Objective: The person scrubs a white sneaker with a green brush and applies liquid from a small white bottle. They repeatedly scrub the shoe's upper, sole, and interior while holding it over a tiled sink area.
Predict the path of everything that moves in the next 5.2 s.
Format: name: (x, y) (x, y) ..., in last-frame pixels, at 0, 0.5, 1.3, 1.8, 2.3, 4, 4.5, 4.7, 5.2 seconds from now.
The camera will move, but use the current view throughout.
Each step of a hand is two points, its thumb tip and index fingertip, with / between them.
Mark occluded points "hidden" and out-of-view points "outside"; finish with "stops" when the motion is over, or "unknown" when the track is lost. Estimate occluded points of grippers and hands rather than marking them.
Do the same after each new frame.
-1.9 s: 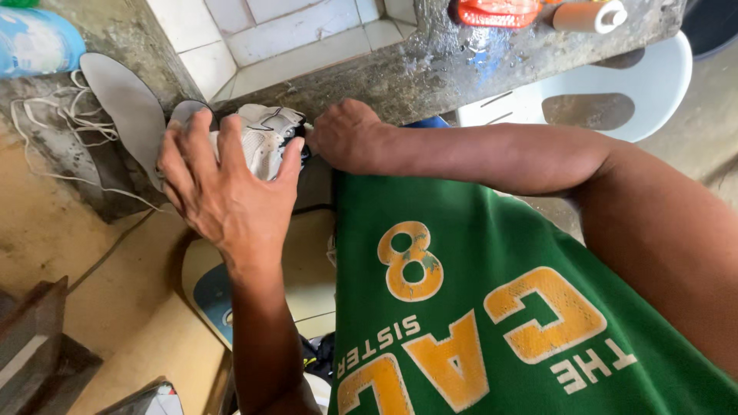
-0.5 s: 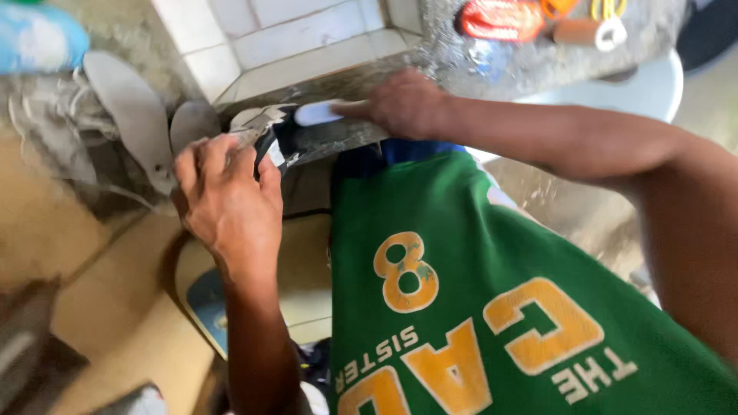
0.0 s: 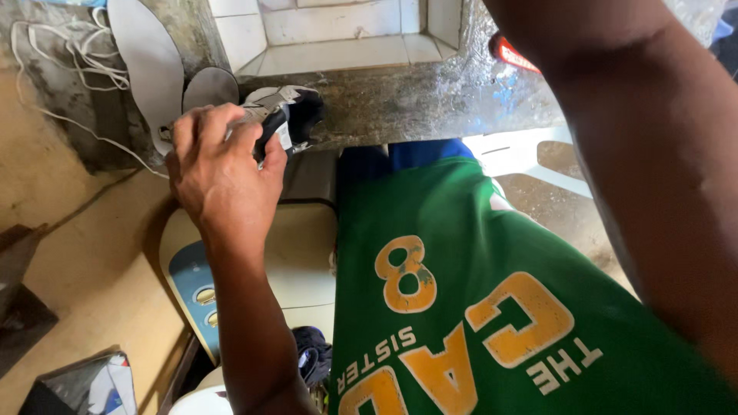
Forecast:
white sneaker with black lining: (268, 123) (261, 124) (271, 122) (266, 117) (261, 124) (258, 148) (270, 146) (270, 148) (273, 137)
white-handled brush with green bristles: (371, 61) (393, 11) (314, 111) (356, 4) (361, 10) hidden (326, 138) (313, 151) (313, 154)
left hand: (269, 145)/(258, 142) (269, 140)/(259, 134) (280, 137)/(264, 135) (269, 143)/(256, 140) (245, 140)/(235, 138) (262, 173)/(249, 177) (271, 176)/(260, 175) (269, 174)/(259, 174) (273, 165)/(260, 167)

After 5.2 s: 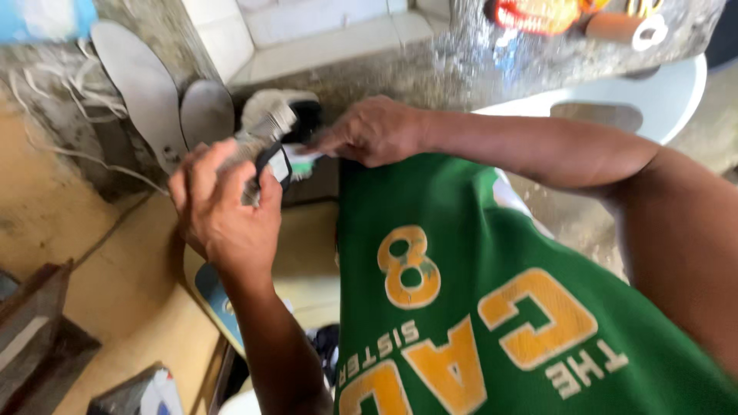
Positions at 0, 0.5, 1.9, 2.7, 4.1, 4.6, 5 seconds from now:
white sneaker with black lining: (263, 144) (267, 134) (248, 127) (255, 126) (272, 120) stops
white-handled brush with green bristles: (309, 156) (320, 129) (327, 80) hidden (329, 106) (362, 98) (363, 99)
left hand: (267, 172)/(253, 176) (274, 157)/(260, 160) (227, 124)/(217, 125) (224, 128)/(214, 129) (283, 131)/(269, 131) (266, 142)/(254, 144) (271, 141)/(257, 144)
right hand: (339, 151)/(296, 142) (369, 140)/(319, 129) (376, 86)/(334, 64) (389, 64)/(361, 21) (373, 116)/(329, 99) (404, 119)/(356, 102) (405, 122)/(360, 101)

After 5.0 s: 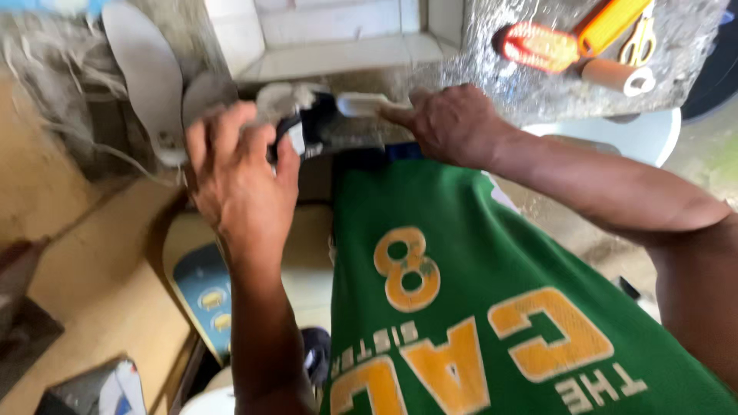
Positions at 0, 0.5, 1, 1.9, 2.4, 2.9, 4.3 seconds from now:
white sneaker with black lining: (280, 123) (284, 121) (287, 122) (292, 117) (274, 130) (280, 122) (245, 143)
white-handled brush with green bristles: (371, 106) (337, 105) (320, 132) (332, 111) hidden hidden (352, 88)
left hand: (282, 142)/(268, 144) (292, 139)/(281, 137) (282, 147)/(270, 148) (293, 140)/(279, 144) (280, 144)/(263, 145) (280, 130)/(267, 131) (219, 148)/(207, 149)
right hand: (411, 132)/(368, 108) (375, 137)/(366, 129) (373, 137)/(322, 125) (383, 116)/(334, 108) unknown

